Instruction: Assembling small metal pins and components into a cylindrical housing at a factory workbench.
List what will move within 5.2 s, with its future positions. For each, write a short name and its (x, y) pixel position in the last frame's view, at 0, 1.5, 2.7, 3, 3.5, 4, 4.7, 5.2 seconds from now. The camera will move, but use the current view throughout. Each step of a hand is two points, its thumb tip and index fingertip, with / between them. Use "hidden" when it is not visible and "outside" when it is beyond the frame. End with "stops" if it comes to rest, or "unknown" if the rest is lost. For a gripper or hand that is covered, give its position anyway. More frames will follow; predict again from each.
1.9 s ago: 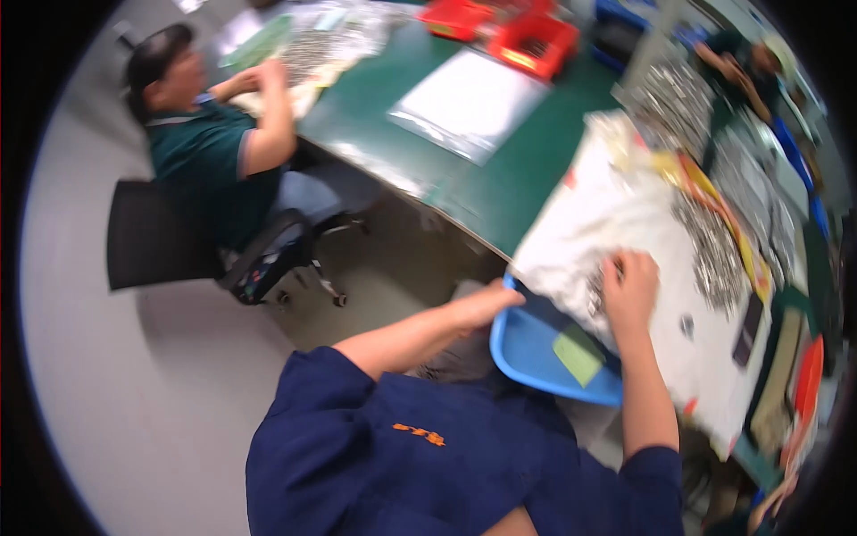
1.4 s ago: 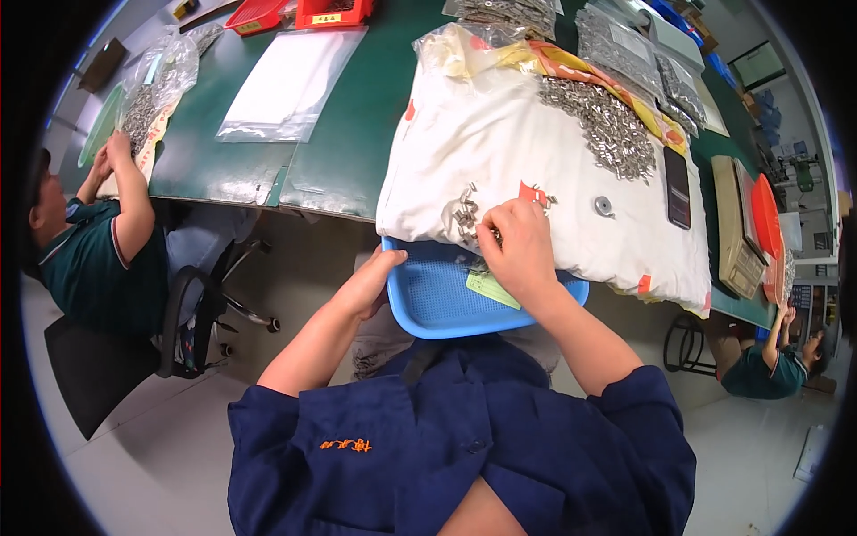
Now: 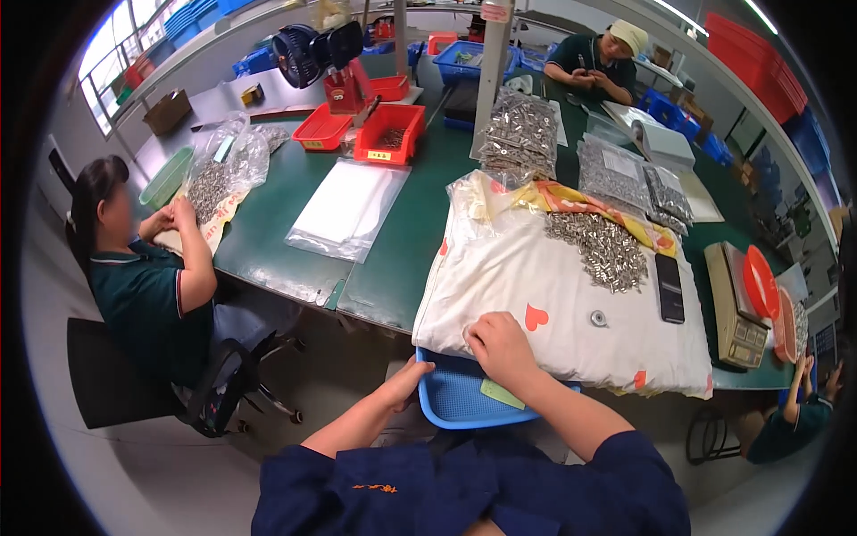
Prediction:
blue plastic basket: (485, 386) (482, 392) (295, 329) (363, 255) (393, 230) stops
green paper label: (501, 393) (496, 390) (321, 334) (390, 252) (421, 227) stops
small batch of metal pins: hidden hidden (296, 298) (362, 234) (385, 215) stops
left hand: (431, 364)/(432, 354) (429, 378)/(431, 361) (223, 385)/(243, 365) (302, 299)/(325, 287) (357, 264)/(368, 261) (321, 301)/(319, 292) (394, 405)/(376, 373) (403, 414)/(387, 382)
right hand: (471, 340)/(474, 333) (504, 398)/(493, 383) (575, 354)/(568, 346) (654, 335)/(648, 358) (636, 334)/(632, 358) (600, 346)/(599, 358) (470, 230)/(509, 142) (359, 177)/(372, 136)

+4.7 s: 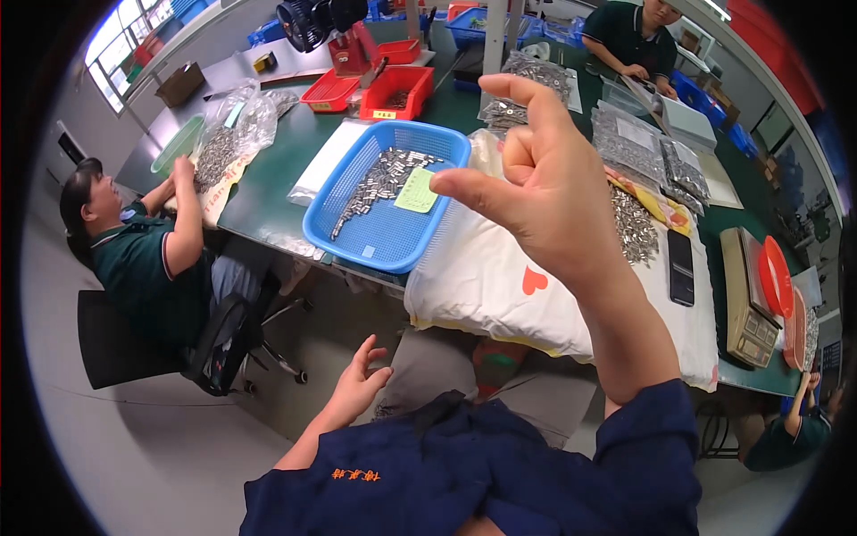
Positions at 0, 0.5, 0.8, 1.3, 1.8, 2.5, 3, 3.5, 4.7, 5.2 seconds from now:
round metal cylindrical housing: (602, 289) (602, 289) (602, 289) (602, 289) (594, 290) (561, 217) (559, 228) stops
left hand: (386, 371)/(371, 337) (394, 380)/(381, 347) (396, 396)/(396, 372) (556, 294)/(553, 291) (587, 295)/(595, 285) (555, 216)/(561, 205) (557, 229)/(561, 218) (554, 230)/(563, 230) stops
right hand: (444, 183)/(494, 93) (302, 123)/(338, 88) (430, 181)/(415, 174) (662, 303)/(657, 304) (605, 299)/(607, 292) (574, 217)/(569, 210) (574, 231)/(572, 226) (597, 233)/(596, 229) (572, 240)/(571, 235) (571, 238)/(571, 234)

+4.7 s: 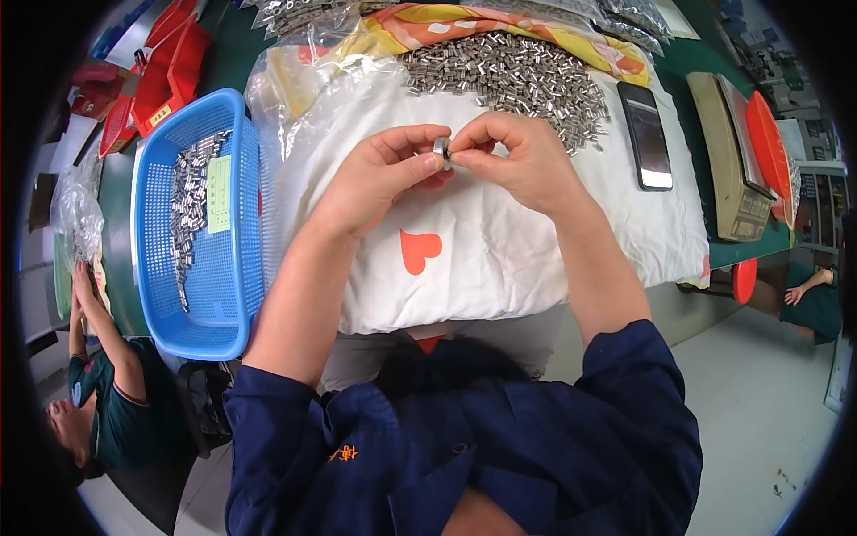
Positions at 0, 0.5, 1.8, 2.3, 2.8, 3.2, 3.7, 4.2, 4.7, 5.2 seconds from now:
round metal cylindrical housing: (442, 153) (440, 152) (440, 163) (438, 152) (438, 151) (434, 144) (447, 174) (439, 158) (427, 149) (426, 154)
left hand: (434, 156)/(446, 134) (433, 155)/(445, 133) (429, 161)/(444, 143) (428, 153)/(438, 134) (430, 153)/(438, 132) (432, 153)/(434, 128) (436, 166)/(446, 149) (433, 162)/(438, 139) (426, 160)/(426, 133) (419, 161)/(422, 135)
right hand: (464, 158)/(461, 148) (462, 156)/(460, 148) (493, 133)/(494, 135) (492, 143)/(497, 140) (459, 156)/(455, 145) (457, 151)/(455, 142) (499, 110)/(498, 99) (482, 125)/(487, 121) (452, 158)/(448, 147) (444, 160)/(444, 154)

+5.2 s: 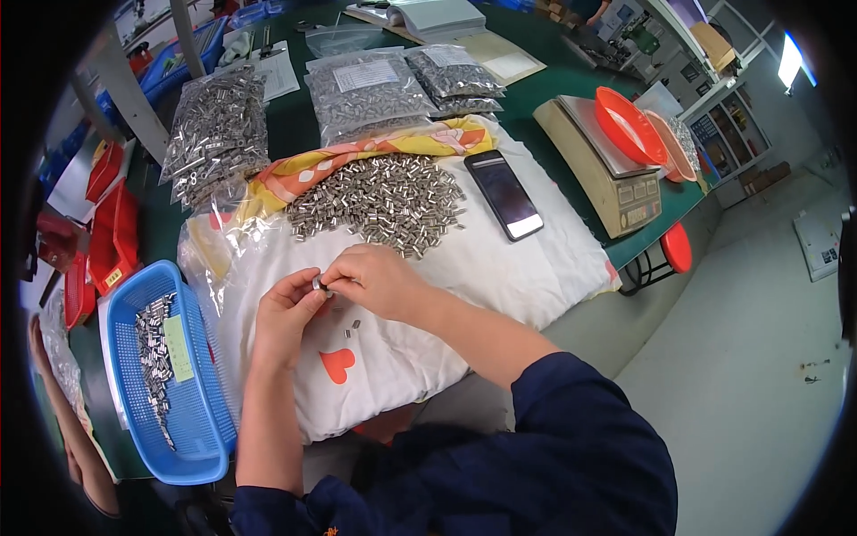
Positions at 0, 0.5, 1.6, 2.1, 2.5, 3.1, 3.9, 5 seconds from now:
round metal cylindrical housing: (320, 285) (333, 289) (329, 281) (329, 281) (338, 298) (370, 323) (344, 270) (343, 278)
left hand: (320, 292)/(318, 269) (326, 290)/(331, 275) (325, 288)/(327, 265) (326, 287)/(330, 268) (339, 307)/(341, 286) (368, 337)/(371, 317) (340, 279)/(342, 254) (339, 287)/(343, 267)
right hand: (335, 286)/(334, 281) (352, 262)/(351, 256) (346, 282)/(343, 275) (343, 281)/(341, 274) (373, 233)/(377, 230) (383, 253)/(383, 252) (353, 269)/(347, 263) (350, 281)/(351, 273)

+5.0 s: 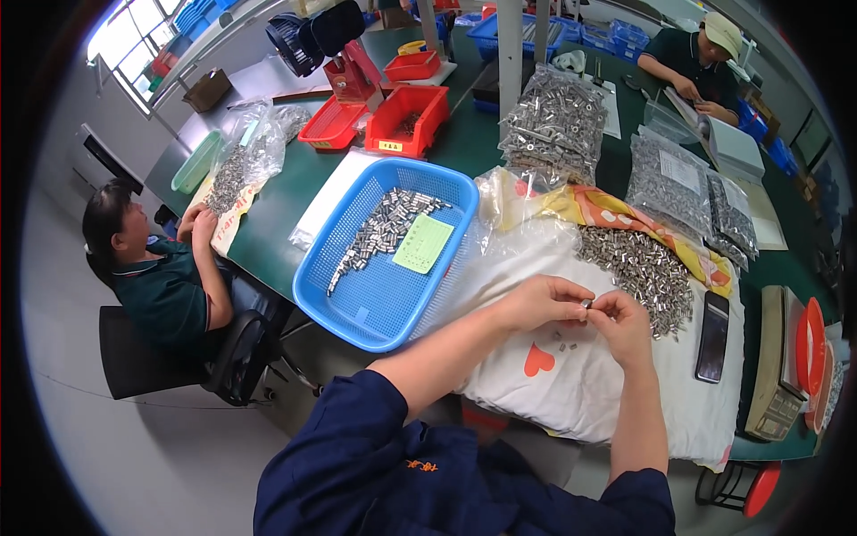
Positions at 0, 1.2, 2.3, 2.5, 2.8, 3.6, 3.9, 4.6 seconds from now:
round metal cylindrical housing: (587, 307) (580, 305) (581, 301) (575, 316) (570, 332) (579, 294) (581, 297) (577, 319)
left hand: (582, 310)/(590, 299) (579, 310)/(587, 296) (577, 306)/(584, 291) (571, 321)/(580, 306) (563, 334)/(577, 322) (575, 298)/(581, 283) (577, 303)/(580, 285) (572, 329)/(582, 313)
right hand: (589, 312)/(594, 308) (619, 300)/(622, 299) (595, 307)/(599, 300) (627, 312)/(631, 306) (623, 328)/(625, 321) (590, 303)/(590, 297) (589, 305)/(590, 298) (633, 298)/(636, 298)

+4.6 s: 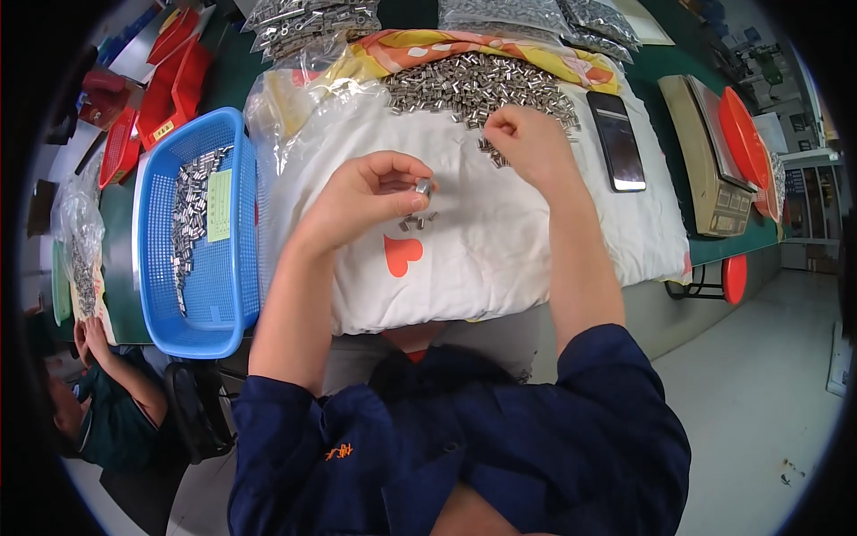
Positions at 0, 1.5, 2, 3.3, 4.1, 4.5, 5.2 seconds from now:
round metal cylindrical housing: (423, 188) (415, 158) (422, 165) (418, 153) (420, 174) (430, 162) (444, 142)
left hand: (421, 203)/(427, 177) (412, 168)/(415, 145) (418, 174)/(421, 153) (415, 166)/(415, 143) (417, 187)/(423, 162) (433, 176)/(434, 155) (438, 159)/(437, 136)
right hand: (491, 130)/(496, 129) (436, 158)/(437, 150) (493, 154)/(496, 150) (435, 161)/(434, 152) (498, 128)/(500, 125) (491, 136)/(491, 135) (458, 145)/(456, 138)

